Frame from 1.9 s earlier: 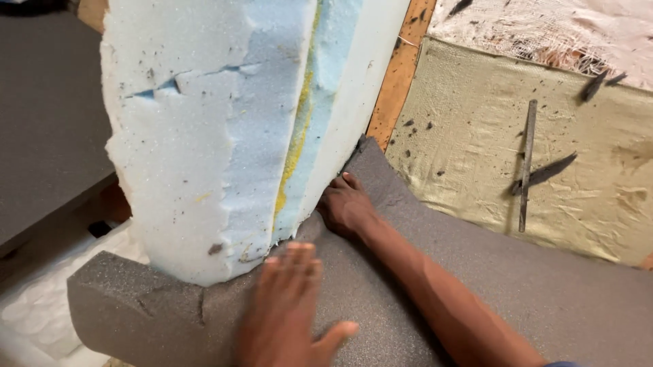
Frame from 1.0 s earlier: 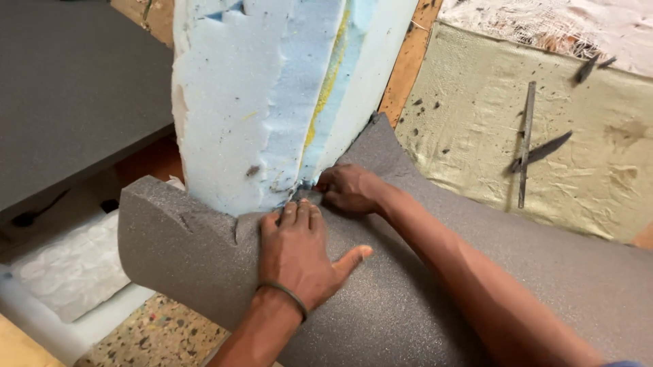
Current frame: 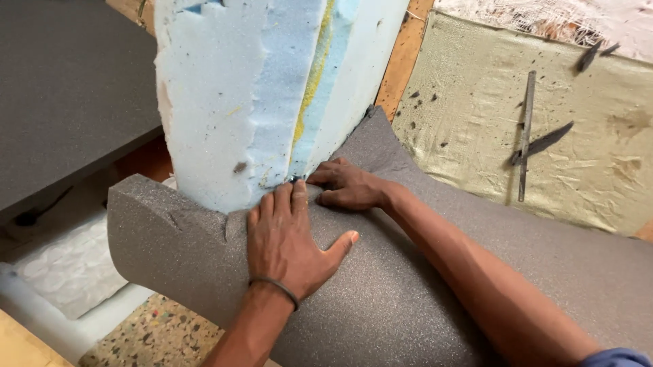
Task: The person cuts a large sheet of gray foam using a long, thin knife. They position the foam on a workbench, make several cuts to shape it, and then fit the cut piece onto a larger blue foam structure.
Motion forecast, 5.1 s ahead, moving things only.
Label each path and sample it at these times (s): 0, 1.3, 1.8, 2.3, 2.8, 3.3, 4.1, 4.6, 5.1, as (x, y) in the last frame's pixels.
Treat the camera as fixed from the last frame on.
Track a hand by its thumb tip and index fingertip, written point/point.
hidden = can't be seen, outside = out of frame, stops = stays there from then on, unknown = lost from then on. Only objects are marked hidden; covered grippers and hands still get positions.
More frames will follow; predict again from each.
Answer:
large gray foam sheet: (377, 277) (395, 258) (407, 258) (403, 256) (426, 253) (414, 270) (412, 276) (407, 276) (409, 284)
long thin metal blade: (527, 136) (527, 136) (526, 121) (521, 122) (536, 103) (408, 133) (398, 142) (391, 132) (380, 146)
long dark gray foam scrap: (543, 142) (543, 142) (543, 142) (541, 146) (549, 128) (538, 135) stops
left hand: (357, 230)/(300, 179) (351, 221)/(313, 185) (383, 180)/(357, 143) (378, 148)/(358, 129) (400, 130)/(379, 118) (387, 110)/(381, 119) (393, 108)/(391, 109) (395, 117)/(396, 116) (398, 113)/(397, 112)
right hand: (316, 198)/(311, 192) (397, 149)/(400, 130) (512, 153)/(541, 149) (520, 166)/(528, 169) (508, 132)/(522, 124) (408, 140)/(411, 129) (402, 151)/(409, 139) (395, 140)/(401, 127) (384, 142)/(391, 128)

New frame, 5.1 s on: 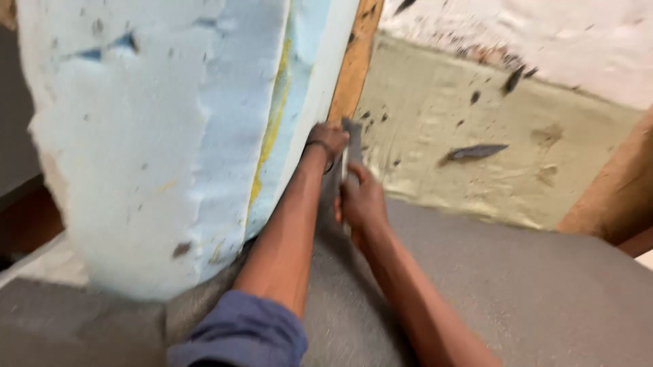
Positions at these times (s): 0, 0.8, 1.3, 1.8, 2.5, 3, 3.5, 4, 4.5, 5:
large gray foam sheet: (377, 306) (374, 297) (358, 306) (358, 310) (349, 318) (350, 327) (324, 355) outside outside outside
long thin metal blade: (344, 183) (336, 173) (343, 196) (351, 180) (324, 230) (322, 250) (322, 217) (304, 232) (289, 324) (342, 235)
left hand: (348, 133)/(347, 130) (350, 129)/(348, 124) (343, 160)/(314, 156) (337, 134)/(324, 153) (336, 126)/(330, 142) (351, 164)/(321, 156) (329, 149)/(321, 188) (324, 157)/(318, 179) outside/(179, 343) (218, 315)/(174, 308)
right hand: (346, 176)/(350, 158) (344, 172)/(344, 158) (347, 193)/(346, 177) (362, 177)/(358, 158) (338, 227)/(342, 201) (336, 235)/(334, 211) (335, 201)/(331, 185) (317, 198)/(311, 195) (335, 311)/(325, 260) (413, 297)/(405, 280)

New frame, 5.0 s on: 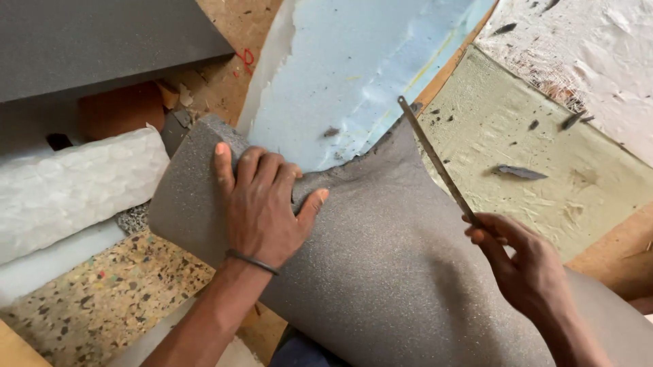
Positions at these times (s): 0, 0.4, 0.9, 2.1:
large gray foam sheet: (372, 260) (378, 277) (386, 278) (385, 266)
long thin metal blade: (441, 166) (412, 193) (375, 169) (341, 174)
left hand: (326, 197)/(296, 181) (335, 194)/(293, 186) (335, 200)/(311, 185) (330, 191)/(223, 175)
right hand: (474, 236)/(467, 225) (467, 232)/(457, 219) (425, 193)/(418, 184) (403, 155)/(381, 149)

